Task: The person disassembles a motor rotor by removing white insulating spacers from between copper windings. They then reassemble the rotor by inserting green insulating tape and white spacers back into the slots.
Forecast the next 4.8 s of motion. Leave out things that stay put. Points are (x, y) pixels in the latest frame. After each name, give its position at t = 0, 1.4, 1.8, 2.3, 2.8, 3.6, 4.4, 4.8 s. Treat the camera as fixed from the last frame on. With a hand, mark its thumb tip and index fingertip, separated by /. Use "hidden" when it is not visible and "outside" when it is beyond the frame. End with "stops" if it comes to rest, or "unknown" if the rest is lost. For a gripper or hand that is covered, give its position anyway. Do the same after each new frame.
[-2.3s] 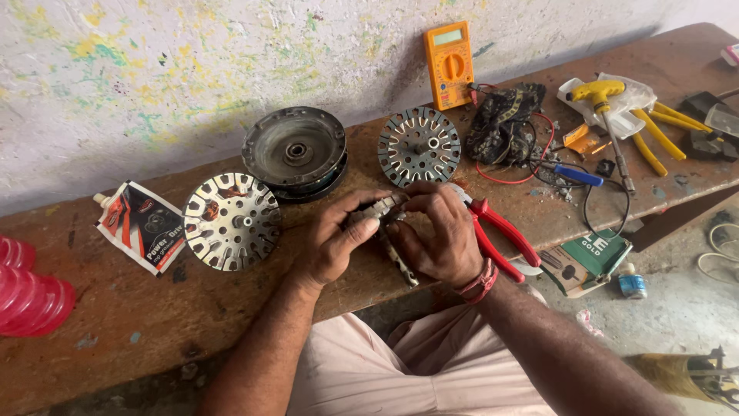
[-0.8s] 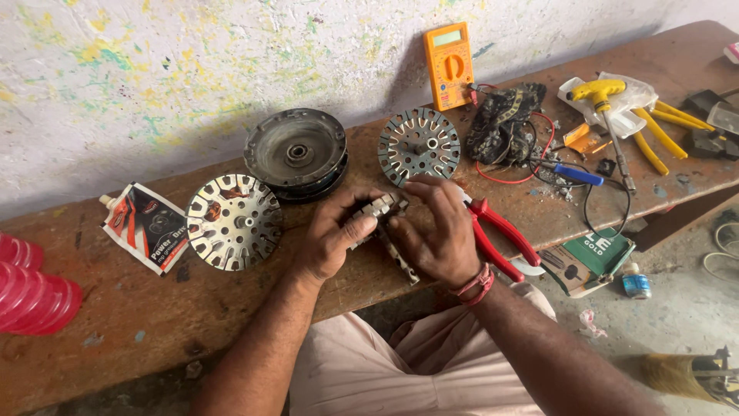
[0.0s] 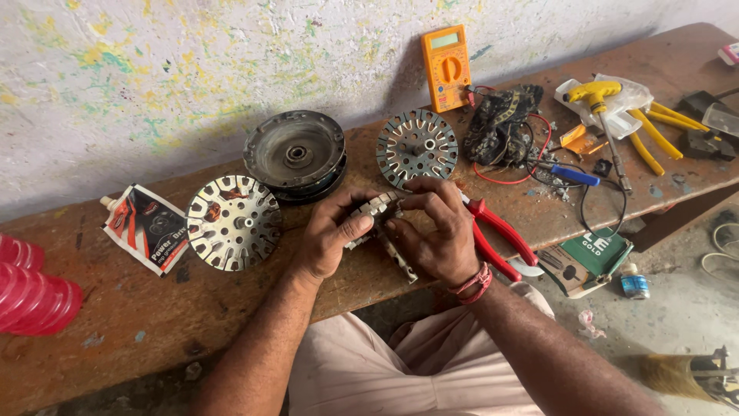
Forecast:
small slotted metal rotor with shaft: (375, 214) (381, 220) (388, 226) (384, 249) (383, 254) (382, 251) stops
left hand: (368, 220)/(379, 201) (376, 235)/(393, 206) (378, 241)/(388, 221) (377, 233)/(379, 240) (379, 242)/(372, 247) (374, 240)/(363, 242) (376, 234)/(370, 235) (368, 238)/(362, 242)
right hand: (393, 226)/(405, 205) (399, 219)/(413, 209) (395, 226)/(397, 193) (387, 301)/(383, 205) (384, 306)/(378, 212) (382, 297)/(381, 208) stops

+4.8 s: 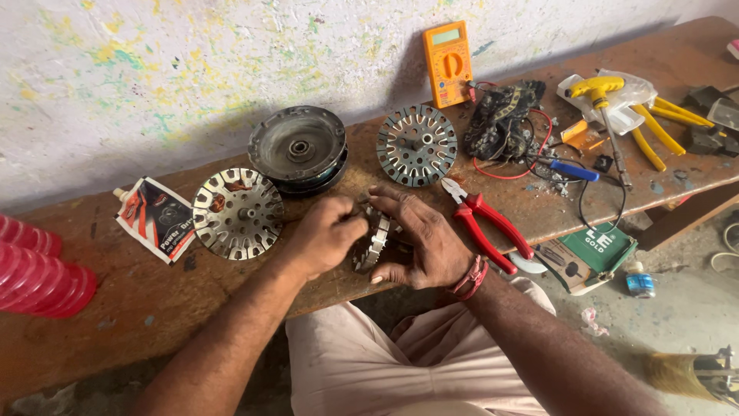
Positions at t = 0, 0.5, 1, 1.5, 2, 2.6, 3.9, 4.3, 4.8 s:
left hand: (365, 230)/(359, 234) (390, 306)/(366, 303) (379, 230)/(373, 228) (360, 219)/(356, 225) (372, 226)/(365, 219) (372, 235)/(373, 222) (383, 263)/(370, 216) (383, 264)/(373, 219) (386, 268)/(372, 226)
right hand: (374, 284)/(376, 199) (374, 280)/(378, 192) (376, 277)/(378, 193) (377, 275)/(380, 194) (374, 277)/(378, 194) (376, 278)/(381, 191) (394, 223)/(402, 208) (435, 214)/(441, 203) (422, 236)/(422, 216)

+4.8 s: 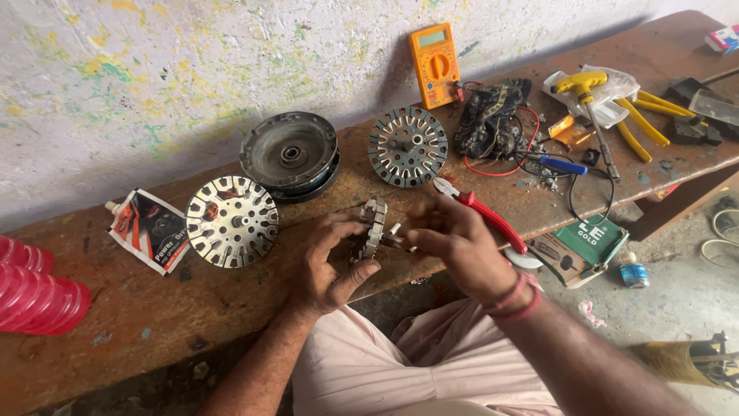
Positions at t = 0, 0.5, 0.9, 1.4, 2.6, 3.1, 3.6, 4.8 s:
small slotted metal rotor with shaft: (372, 229) (373, 231) (352, 222) (359, 231) (358, 230) (341, 204) (355, 194) (383, 149)
red-handled pliers: (483, 213) (483, 213) (483, 213) (483, 213) (509, 159) (522, 141) stops
dark slotted metal rotor with shaft: (408, 146) (408, 146) (408, 146) (408, 146) (408, 146) (408, 146) (411, 144) (483, 97)
left hand: (379, 268)/(364, 227) (378, 272)/(364, 219) (336, 233)/(340, 213) (323, 215)/(339, 222) (339, 214)/(342, 219) (335, 209)/(330, 198) (358, 206)/(344, 189) (391, 161)/(375, 134)
right hand: (413, 234)/(412, 215) (386, 227)/(388, 215) (401, 241)/(412, 227) (374, 254)/(368, 231) (504, 180)/(517, 177) (420, 192)/(437, 155) (416, 134)/(419, 130) (385, 117)/(381, 128)

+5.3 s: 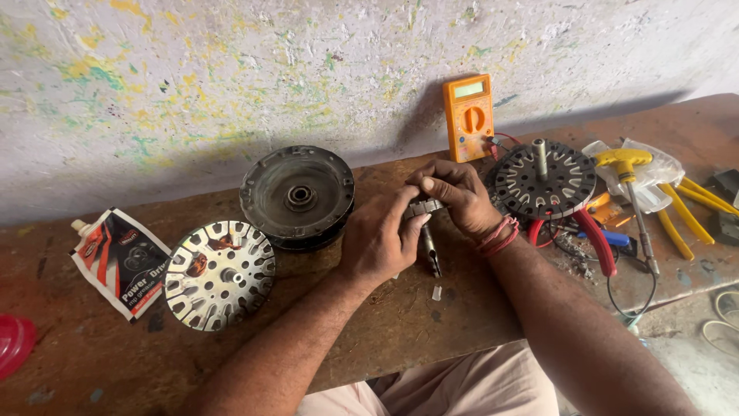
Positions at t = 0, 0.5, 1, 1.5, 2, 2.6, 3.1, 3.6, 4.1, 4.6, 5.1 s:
left hand: (425, 216)/(416, 187) (423, 215)/(412, 181) (430, 237)/(412, 205) (409, 216)/(407, 221) (436, 243)/(416, 209) (433, 235)/(413, 203) (426, 232)/(414, 218) (427, 237)/(413, 216) (423, 235)/(414, 220) (420, 228)/(418, 223) (418, 229)/(416, 225)
right hand: (424, 183)/(412, 182) (430, 180)/(416, 181) (429, 170)/(417, 182) (427, 175)/(416, 184) (428, 172)/(414, 180) (426, 175)/(412, 184) (425, 179)/(410, 188) (427, 183)/(409, 188) (462, 186)/(467, 184) (433, 234)/(443, 228) (433, 235)/(438, 233)

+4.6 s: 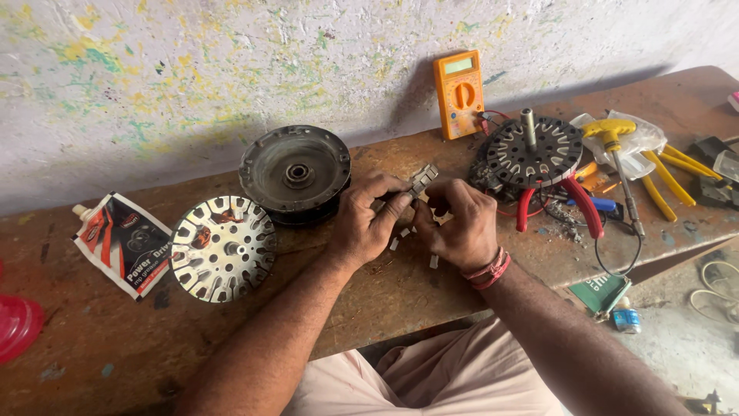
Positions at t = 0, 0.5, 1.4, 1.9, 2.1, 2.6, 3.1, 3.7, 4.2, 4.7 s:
left hand: (410, 197)/(409, 192) (409, 198)/(407, 195) (409, 199)/(408, 181) (408, 198)/(409, 181) (407, 198)/(409, 185) (406, 199)/(408, 187) (405, 206)/(407, 183) (409, 204)/(408, 192) (414, 211)/(397, 193) (419, 215)/(405, 188)
right hand: (423, 202)/(433, 195) (424, 203)/(428, 201) (433, 206)/(436, 202) (431, 215)/(438, 212) (441, 197)/(446, 198) (426, 193)/(430, 197) (460, 187)/(455, 199) (433, 200)/(435, 203) (433, 211)/(429, 202) (419, 211)/(420, 198)

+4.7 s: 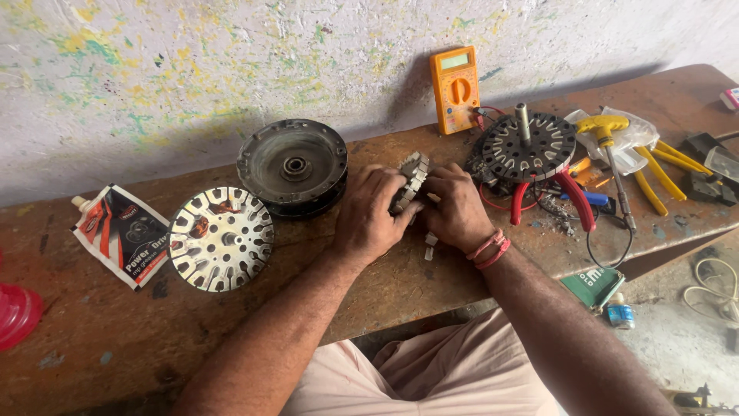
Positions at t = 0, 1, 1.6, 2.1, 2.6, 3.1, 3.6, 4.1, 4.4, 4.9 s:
right hand: (419, 206)/(419, 193) (428, 193)/(431, 187) (430, 198)/(436, 202) (432, 185)/(436, 172) (436, 184)/(435, 177) (434, 197)/(437, 186) (434, 193)/(437, 194) (423, 208)/(415, 187) (420, 203)/(414, 185) (436, 197)/(433, 177)

